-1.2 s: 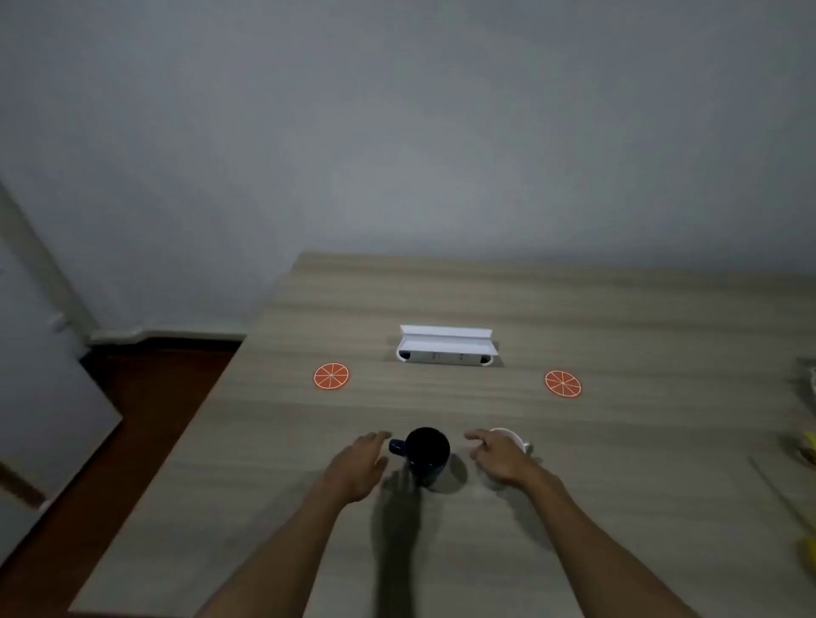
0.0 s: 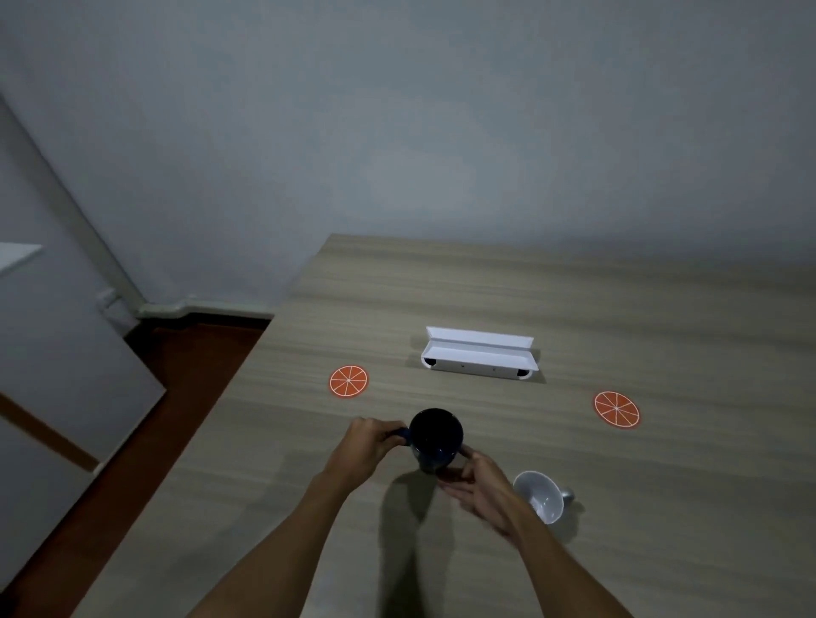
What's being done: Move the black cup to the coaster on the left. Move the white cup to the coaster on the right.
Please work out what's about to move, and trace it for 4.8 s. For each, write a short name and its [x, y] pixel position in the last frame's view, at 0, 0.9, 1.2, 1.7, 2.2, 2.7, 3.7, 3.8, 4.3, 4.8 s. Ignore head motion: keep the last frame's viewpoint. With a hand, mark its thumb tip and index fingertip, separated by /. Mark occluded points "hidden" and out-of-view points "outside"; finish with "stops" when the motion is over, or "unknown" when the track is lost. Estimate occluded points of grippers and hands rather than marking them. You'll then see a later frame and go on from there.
black cup: [435, 440] [346, 351] [347, 360] stops
white cup: [539, 498] [539, 498] [539, 498] [539, 498] [539, 498] [539, 498] [545, 455] [547, 443] [579, 392] [627, 387]
left hand: [403, 438]/[408, 437] [321, 353]/[326, 349] [321, 362]/[329, 356] [322, 365]/[329, 356] [362, 352]/[359, 324] [495, 460]/[490, 461] [512, 436]/[525, 468] [516, 424]/[529, 456] [544, 359]/[554, 404] [595, 355]/[610, 389]
right hand: [462, 472]/[456, 448] [363, 363]/[352, 361] [365, 373]/[356, 366] [363, 363]/[350, 362] [434, 349]/[420, 348] [587, 480]/[565, 465] [585, 461]/[580, 453] [587, 448]/[581, 439] [618, 395]/[614, 390] [661, 387]/[653, 380]

